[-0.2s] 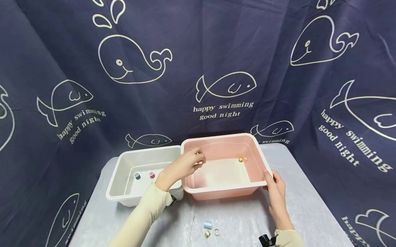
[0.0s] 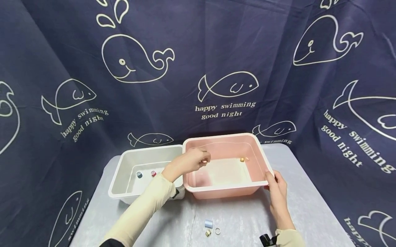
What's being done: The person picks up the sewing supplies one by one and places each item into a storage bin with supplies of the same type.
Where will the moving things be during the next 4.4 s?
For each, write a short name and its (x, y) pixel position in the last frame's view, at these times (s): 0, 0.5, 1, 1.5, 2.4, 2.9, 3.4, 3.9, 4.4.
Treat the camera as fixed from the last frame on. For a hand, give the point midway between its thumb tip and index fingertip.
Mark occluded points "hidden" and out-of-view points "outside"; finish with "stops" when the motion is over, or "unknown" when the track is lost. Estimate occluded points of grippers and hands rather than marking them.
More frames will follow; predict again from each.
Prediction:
copper-gold metal thimble ring: (205, 161) hidden hidden hidden hidden (218, 166) stops
left hand: (210, 164) (221, 164) (221, 161) (222, 165) (222, 166) (228, 166) (228, 162) (233, 161) (216, 189)

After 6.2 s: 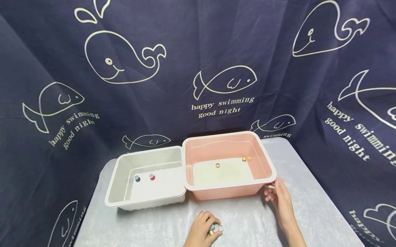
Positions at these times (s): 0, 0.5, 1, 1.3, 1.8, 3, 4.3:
left hand: (225, 230) (226, 230) (217, 220) (190, 211) (139, 201) (111, 197) (113, 199)
right hand: (276, 181) (271, 190) (260, 195) (249, 200) (234, 208) (223, 228) (226, 225)

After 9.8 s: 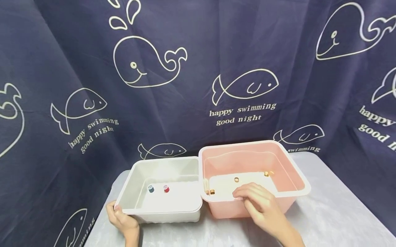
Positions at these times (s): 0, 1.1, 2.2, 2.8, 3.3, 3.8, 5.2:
light blue thread spool: hidden hidden (237, 238) (240, 235) (235, 232) (234, 234) (230, 230)

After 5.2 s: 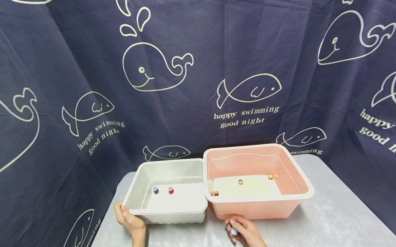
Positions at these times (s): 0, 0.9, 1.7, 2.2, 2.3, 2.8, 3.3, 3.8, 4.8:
light blue thread spool: (235, 230) (226, 227) (217, 219) (199, 207) (194, 204) (176, 188) (171, 183) (177, 184) hidden
right hand: (231, 224) (227, 226) (217, 216) (197, 207) (192, 204) (174, 190) (172, 184) (180, 187) (173, 184)

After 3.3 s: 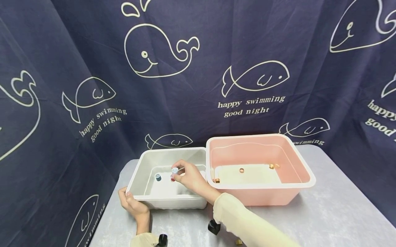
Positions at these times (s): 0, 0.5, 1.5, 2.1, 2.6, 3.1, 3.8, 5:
light blue thread spool: (174, 172) (180, 173) hidden hidden hidden (180, 179) stops
right hand: (175, 173) (183, 176) (177, 174) (174, 176) (180, 190) (194, 199) (214, 207) (228, 226)

